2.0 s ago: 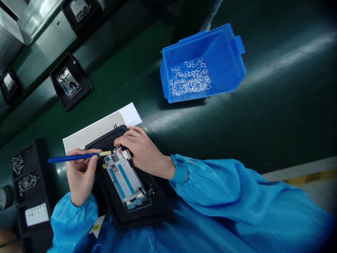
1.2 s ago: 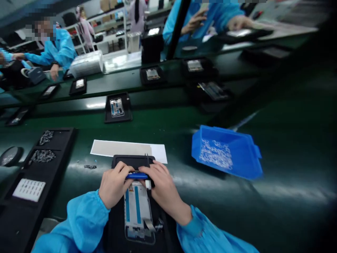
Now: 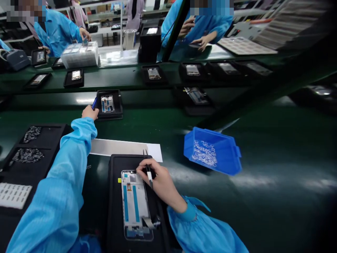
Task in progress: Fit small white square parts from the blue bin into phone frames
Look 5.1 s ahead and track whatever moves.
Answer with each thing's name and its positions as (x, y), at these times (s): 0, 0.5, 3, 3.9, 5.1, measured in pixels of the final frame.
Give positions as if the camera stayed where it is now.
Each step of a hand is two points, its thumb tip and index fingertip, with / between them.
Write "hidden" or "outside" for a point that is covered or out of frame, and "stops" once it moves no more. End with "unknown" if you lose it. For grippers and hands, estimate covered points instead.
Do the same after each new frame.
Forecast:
blue pen-like tool with cream tip: (95, 104) (93, 108) (89, 109) (78, 174) (91, 201)
black tweezers with white wrap: (148, 172) (165, 163) (140, 110) (208, 145) (142, 202)
black tray with phone frame: (109, 104) (106, 105) (100, 106) (117, 157) (132, 202)
left hand: (98, 111)/(94, 112) (96, 114)/(91, 115) (94, 114)/(90, 113) (94, 174)/(87, 157) (110, 189)/(112, 194)
right hand: (141, 169)/(141, 168) (155, 163)/(155, 157) (129, 107)/(133, 108) (187, 140)/(193, 134) (134, 202)/(131, 209)

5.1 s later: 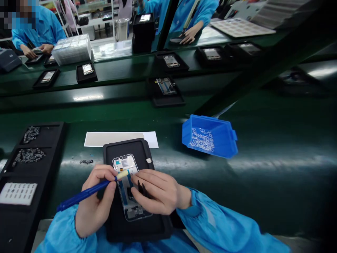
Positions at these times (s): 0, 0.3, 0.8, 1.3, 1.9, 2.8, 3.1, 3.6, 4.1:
blue pen-like tool with cream tip: (94, 190) (97, 196) (92, 173) (103, 167) (99, 160) (119, 169) (121, 172) (123, 177) (110, 153)
black tweezers with white wrap: (142, 188) (138, 193) (149, 183) (143, 180) (137, 166) (147, 163) (147, 163) (147, 164) (149, 167)
left hand: (111, 179)/(113, 183) (115, 184)/(118, 187) (105, 173)/(97, 171) (111, 165)/(100, 162) (108, 160)/(97, 157) (129, 166)/(128, 164) (131, 166)/(131, 169) (132, 170)/(134, 172) (121, 154)/(108, 151)
right hand: (135, 189)/(132, 196) (131, 196)/(133, 201) (135, 183)/(133, 180) (128, 178)/(129, 174) (140, 158)/(130, 157) (146, 162)/(142, 159) stops

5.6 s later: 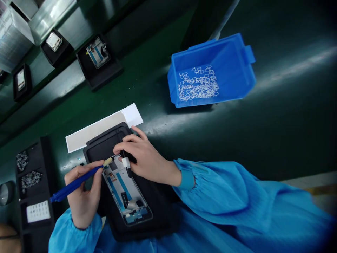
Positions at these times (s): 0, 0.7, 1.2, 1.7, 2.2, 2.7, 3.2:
blue pen-like tool with cream tip: (82, 180) (82, 178) (89, 182) (89, 165) (113, 176) (113, 186) (114, 188)
black tweezers with white wrap: (125, 159) (125, 158) (125, 158) (126, 159) (124, 159) (130, 147) (124, 155)
left hand: (100, 171)/(88, 171) (101, 170)/(88, 170) (106, 169)/(98, 168) (102, 161)/(97, 160) (104, 172)/(110, 161) (101, 178)/(107, 171) (102, 179)/(108, 172)
right hand: (125, 154)/(115, 154) (126, 154)/(115, 155) (127, 154)/(115, 155) (126, 155)/(115, 156) (121, 154)/(115, 158) (117, 151)/(115, 150) (114, 158)/(118, 161)

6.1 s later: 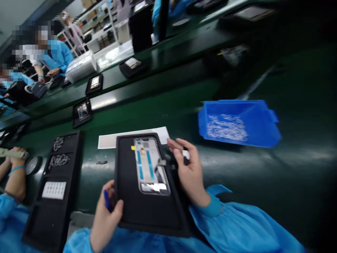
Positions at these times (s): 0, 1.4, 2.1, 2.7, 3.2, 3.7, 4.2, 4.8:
blue pen-like tool with cream tip: (107, 200) (99, 171) (77, 165) (97, 176) (99, 171) (99, 172) (105, 160) (113, 159)
black tweezers with white wrap: (184, 153) (105, 151) (120, 143) (141, 151) (142, 152) (144, 154) (149, 152) (149, 155)
left hand: (117, 199)/(115, 183) (101, 163)/(103, 161) (81, 159)/(85, 153) (109, 168)/(108, 169) (112, 164)/(108, 167) (112, 163)/(107, 167) (112, 158)/(103, 156) (117, 156)/(110, 154)
right hand: (173, 149)/(174, 142) (105, 161)/(99, 156) (111, 154)/(110, 144) (128, 161)/(127, 148) (130, 163)/(127, 148) (130, 160)/(129, 150) (134, 161)/(132, 149) (136, 163)/(133, 151)

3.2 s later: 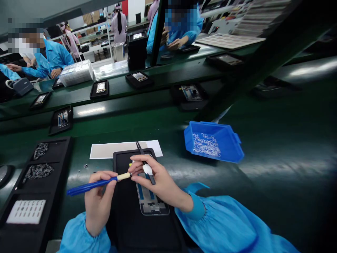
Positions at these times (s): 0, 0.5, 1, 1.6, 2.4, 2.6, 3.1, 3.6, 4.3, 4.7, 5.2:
blue pen-like tool with cream tip: (98, 184) (99, 186) (103, 172) (112, 170) (113, 158) (115, 159) (133, 167) (136, 166) (130, 157) (143, 192) (143, 191)
black tweezers with white wrap: (146, 164) (148, 166) (154, 164) (154, 168) (175, 159) (154, 153) (161, 167) (160, 168) (160, 169) (176, 173) (169, 171)
left hand: (113, 177)/(108, 179) (113, 176)/(107, 180) (113, 170)/(101, 167) (118, 168)/(108, 164) (126, 159)/(116, 156) (127, 160)/(119, 155) (144, 168)/(142, 165) (147, 168)/(145, 164) (139, 160)/(135, 158) (131, 183)/(139, 178) (131, 184)/(139, 177)
right hand: (133, 176)/(130, 159) (133, 172)/(133, 161) (139, 174)/(136, 161) (141, 176)/(138, 163) (178, 155)/(163, 147) (157, 158)/(143, 152) (155, 166)/(150, 161) (156, 167)/(150, 161) (157, 165)/(148, 160) (162, 169)/(156, 168) (155, 169)/(158, 174)

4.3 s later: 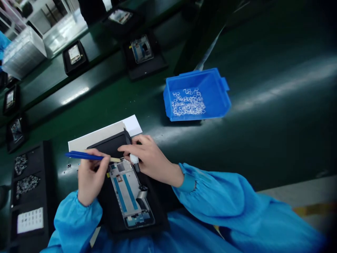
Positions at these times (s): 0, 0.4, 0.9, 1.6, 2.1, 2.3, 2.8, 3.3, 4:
blue pen-like tool with cream tip: (93, 157) (120, 183) (121, 181) (103, 214) (39, 118) (45, 120) (67, 172) (72, 192) (30, 215)
black tweezers with white wrap: (133, 155) (145, 157) (139, 156) (151, 171) (151, 149) (149, 153) (111, 166) (77, 167) (88, 172)
black tray with phone frame: (127, 187) (127, 187) (127, 187) (124, 194) (56, 111) (48, 109) (20, 130) stops
left hand: (105, 155)/(100, 154) (107, 178)/(115, 169) (109, 177)/(115, 168) (96, 207)/(94, 190) (51, 119)/(53, 121) (55, 125)/(55, 127) (70, 172)/(69, 168) (69, 183)/(71, 178) (34, 198)/(56, 186)
right hand: (129, 151)/(119, 149) (130, 157)/(126, 156) (125, 158)/(130, 161) (141, 165)/(135, 163) (142, 143)/(136, 134) (139, 147)/(133, 139) (101, 168)/(92, 164) (69, 182)/(66, 172) (75, 186)/(75, 173)

